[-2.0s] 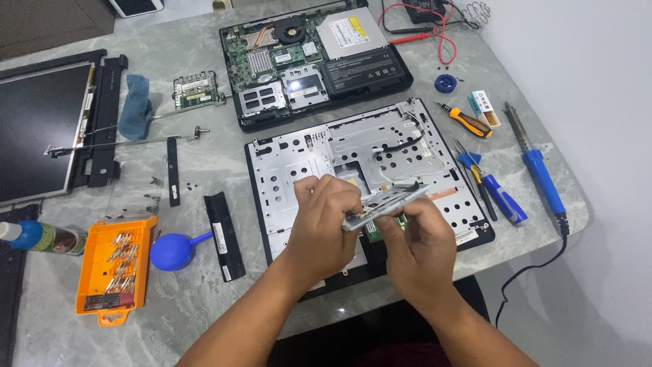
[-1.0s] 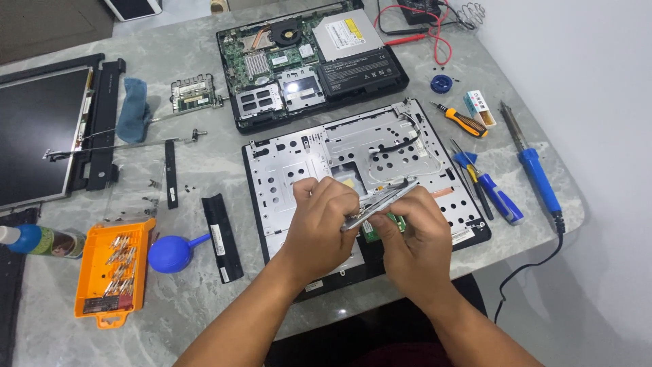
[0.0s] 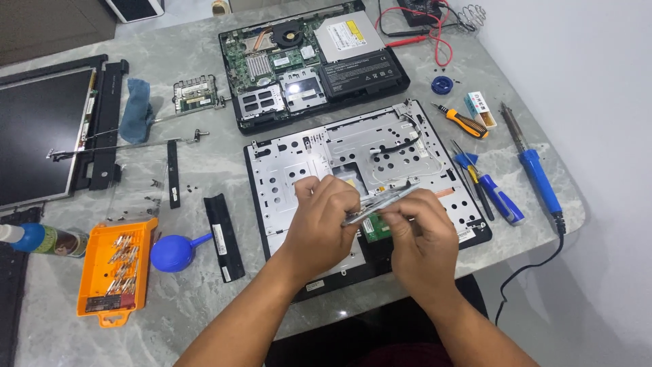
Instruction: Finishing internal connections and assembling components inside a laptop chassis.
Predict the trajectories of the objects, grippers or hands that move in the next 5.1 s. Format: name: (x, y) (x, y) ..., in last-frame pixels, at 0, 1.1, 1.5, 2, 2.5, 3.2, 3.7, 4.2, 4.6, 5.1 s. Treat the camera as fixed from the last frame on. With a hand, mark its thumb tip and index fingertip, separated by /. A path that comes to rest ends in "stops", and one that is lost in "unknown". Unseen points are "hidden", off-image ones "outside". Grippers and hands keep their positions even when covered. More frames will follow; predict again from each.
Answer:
small metal touchpad bracket with circuit board: (380, 203) (392, 205) (412, 187) (408, 188) (391, 203) (366, 218) (371, 211) (391, 190) (398, 191) (409, 196)
laptop top case with silver perforated plate: (363, 189) (363, 189) (363, 189) (363, 189) (363, 189) (363, 189) (363, 189) (375, 183) (381, 186) (386, 201)
left hand: (362, 205)/(356, 210) (373, 237)/(347, 207) (367, 322)/(362, 318) (407, 321)/(386, 284) (398, 297)/(378, 274) (389, 298)/(373, 263) (378, 292)/(382, 255) (385, 248)/(393, 240) (379, 241)/(408, 225) (399, 246)/(432, 246)
right hand: (386, 210)/(381, 210) (426, 209)/(432, 210) (445, 188)/(440, 149) (429, 193)/(406, 186) (420, 200)/(405, 196) (393, 216)/(375, 212) (397, 205)/(381, 202) (415, 185)/(397, 180) (419, 180)/(411, 177) (445, 200)/(420, 190)

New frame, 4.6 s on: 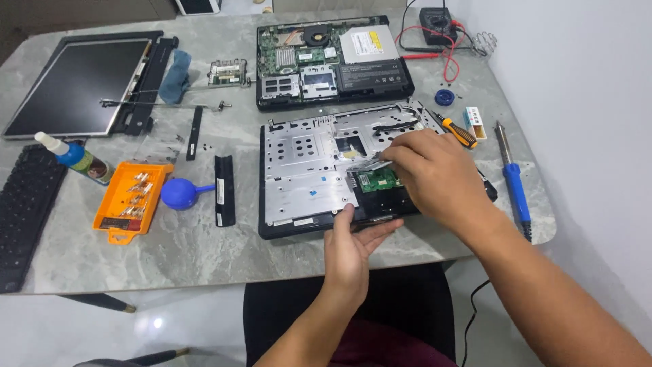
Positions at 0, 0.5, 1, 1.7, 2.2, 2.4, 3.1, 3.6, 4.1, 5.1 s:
small metal touchpad bracket with circuit board: (373, 165) (381, 170) (382, 172) (387, 173) (387, 170) (384, 170) (385, 154) (387, 170) (392, 174) (391, 174)
left hand: (349, 205)/(379, 200) (360, 202)/(388, 210) (362, 202)/(383, 216) (363, 201)/(397, 219) (363, 202)/(385, 212) (363, 201)/(399, 218) (370, 204)/(406, 209) (372, 205)/(408, 212) (376, 208)/(411, 206) (376, 206)/(411, 215)
right hand: (393, 159)/(385, 155) (411, 178)/(391, 166) (413, 179)/(394, 172) (424, 183)/(394, 175) (423, 179)/(394, 170) (414, 179)/(392, 167) (404, 151)/(410, 152) (423, 181)/(401, 164) (433, 181)/(405, 175) (428, 186)/(401, 178)

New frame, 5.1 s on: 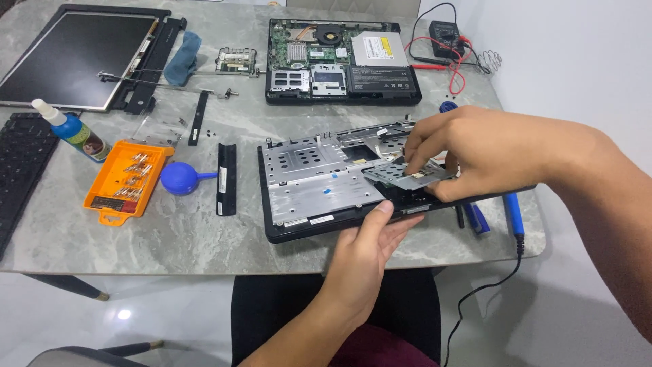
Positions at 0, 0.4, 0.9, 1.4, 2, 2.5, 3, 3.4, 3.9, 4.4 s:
small metal touchpad bracket with circuit board: (403, 175) (403, 176) (402, 177) (399, 177) (398, 187) (378, 220) (367, 234) (366, 236) (368, 236) (361, 235)
laptop top case with silver perforated plate: (377, 175) (377, 176) (376, 176) (375, 176) (372, 179) (354, 191) (348, 199) stops
left hand: (389, 205)/(419, 217) (388, 206)/(418, 217) (388, 206)/(413, 208) (386, 206)/(409, 197) (384, 217)/(406, 208) (350, 251)/(363, 237) (340, 266)/(348, 250) (339, 271)/(360, 270) (374, 314)/(379, 312) (361, 253)/(355, 229)
right hand: (439, 190)/(412, 180) (427, 190)/(407, 181) (426, 191)/(409, 179) (422, 192)/(403, 181) (421, 208)/(404, 189) (388, 250)/(379, 222) (376, 264)/(374, 241) (375, 266)/(372, 245) (382, 266)/(381, 224) (371, 243)/(373, 243)

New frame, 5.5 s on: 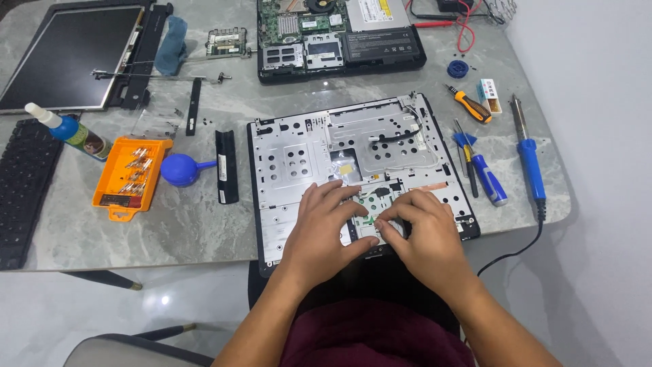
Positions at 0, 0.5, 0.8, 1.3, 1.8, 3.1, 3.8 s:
right hand: (379, 222)/(380, 221) (384, 227)/(379, 224) (387, 231)/(386, 231) (384, 233)/(384, 231) (384, 236)/(385, 234) (387, 234)/(383, 224) (383, 219)/(387, 222)

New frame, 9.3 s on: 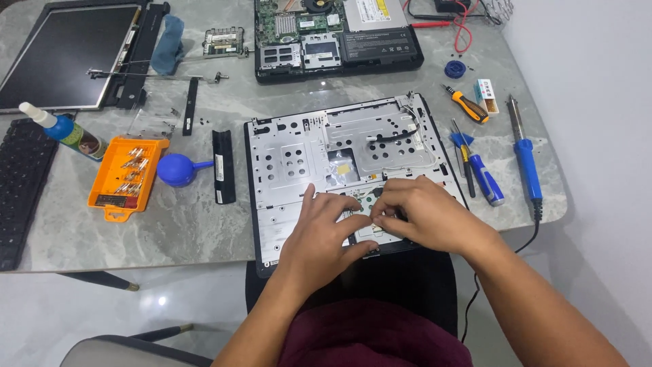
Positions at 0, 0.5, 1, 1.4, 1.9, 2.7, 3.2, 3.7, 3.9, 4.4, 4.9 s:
left hand: (370, 245)/(371, 223) (370, 245)/(371, 224) (372, 245)/(371, 224) (372, 245)/(369, 223) (371, 245)/(366, 227) (362, 248)/(349, 186) (368, 241)/(349, 189) (356, 244)/(357, 205) (360, 245)/(365, 218) (361, 247)/(366, 224) (361, 247)/(366, 223)
right hand: (376, 220)/(377, 221) (380, 216)/(381, 216) (379, 216)/(380, 217) (378, 217)/(378, 217) (378, 221)/(379, 223) (395, 236)/(395, 191) (382, 242)/(380, 221) (377, 232)/(375, 223) (377, 232)/(375, 225) (377, 237)/(375, 236) (378, 236)/(376, 231)

